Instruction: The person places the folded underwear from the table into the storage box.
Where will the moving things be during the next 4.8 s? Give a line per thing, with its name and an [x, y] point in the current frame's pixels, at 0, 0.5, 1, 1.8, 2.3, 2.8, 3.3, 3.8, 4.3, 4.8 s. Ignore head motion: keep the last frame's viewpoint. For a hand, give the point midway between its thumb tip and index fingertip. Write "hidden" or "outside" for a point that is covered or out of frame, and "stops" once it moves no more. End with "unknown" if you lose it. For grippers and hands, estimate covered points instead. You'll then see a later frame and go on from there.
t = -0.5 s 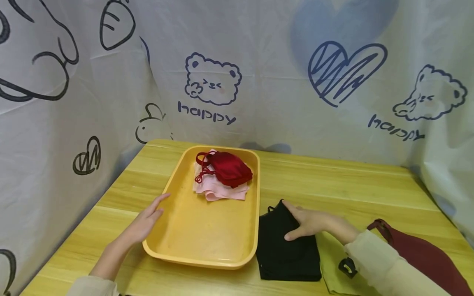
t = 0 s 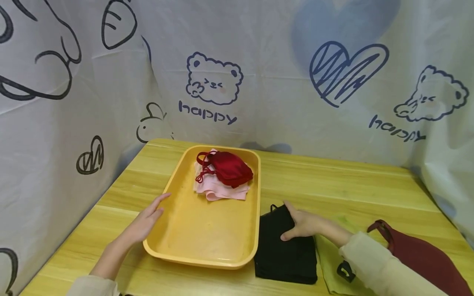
black folded bra: [285, 248] [285, 240] [288, 234] [288, 206] [287, 190] [275, 183] [247, 190] [231, 196] [222, 219] [215, 229]
right hand: [278, 213] [279, 206] [279, 205] [290, 179] [289, 166] [284, 158] [257, 168] [239, 174] [228, 195] [220, 207]

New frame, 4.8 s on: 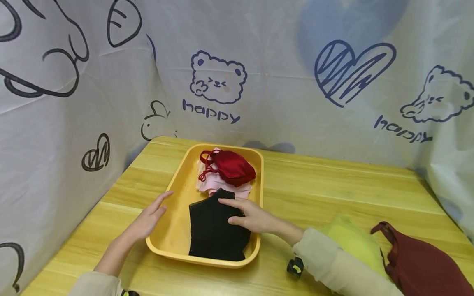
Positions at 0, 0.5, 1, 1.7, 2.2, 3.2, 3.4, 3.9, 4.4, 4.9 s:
right hand: [223, 206] [223, 208] [225, 207] [226, 204] [235, 197] [267, 198] [274, 200] [287, 203] [306, 204] [318, 208]

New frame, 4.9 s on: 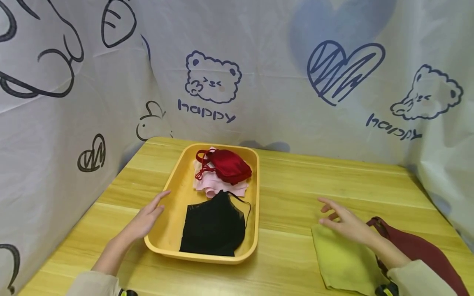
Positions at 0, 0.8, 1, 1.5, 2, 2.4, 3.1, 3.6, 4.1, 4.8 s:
yellow-green folded bra: [344, 256] [344, 256] [344, 256] [346, 256] [347, 257] [340, 252] [331, 248] [324, 243] [312, 237] [283, 222]
right hand: [312, 205] [331, 213] [334, 220] [333, 223] [329, 221] [323, 218] [319, 212] [317, 207] [308, 201] [282, 185]

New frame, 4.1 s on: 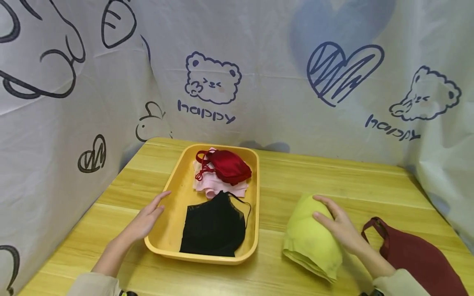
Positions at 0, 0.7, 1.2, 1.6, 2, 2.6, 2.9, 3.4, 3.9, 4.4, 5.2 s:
yellow-green folded bra: [313, 238] [284, 222] [256, 214] [236, 216] [226, 214] [222, 219] [219, 220] [216, 223] stops
right hand: [308, 201] [282, 186] [254, 179] [235, 181] [226, 181] [219, 189] [219, 193] [218, 198] [221, 196] [249, 198] [299, 196]

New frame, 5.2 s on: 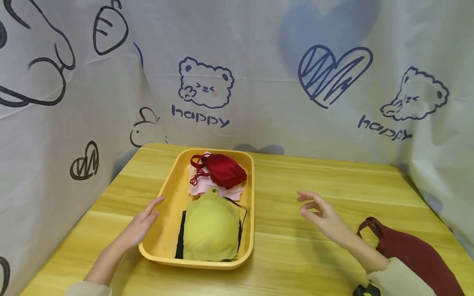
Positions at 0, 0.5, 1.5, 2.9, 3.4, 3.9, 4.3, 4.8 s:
maroon folded bra: [416, 257] [416, 257] [416, 257] hidden [393, 251] [361, 232] [334, 215] [312, 207]
right hand: [294, 198] [318, 207] [372, 226] unknown

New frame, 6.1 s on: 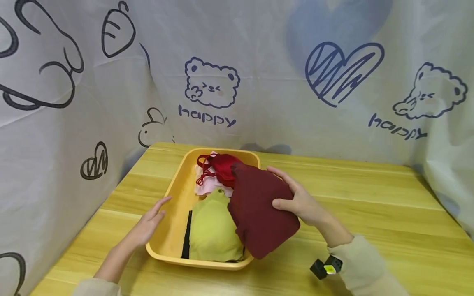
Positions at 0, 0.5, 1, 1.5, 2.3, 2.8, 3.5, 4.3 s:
maroon folded bra: [263, 210] [245, 207] [229, 209] [214, 215] [208, 225] [204, 231] [200, 232] [196, 229]
right hand: [265, 182] [250, 182] [238, 185] [226, 192] [218, 200] [211, 212] [212, 216] unknown

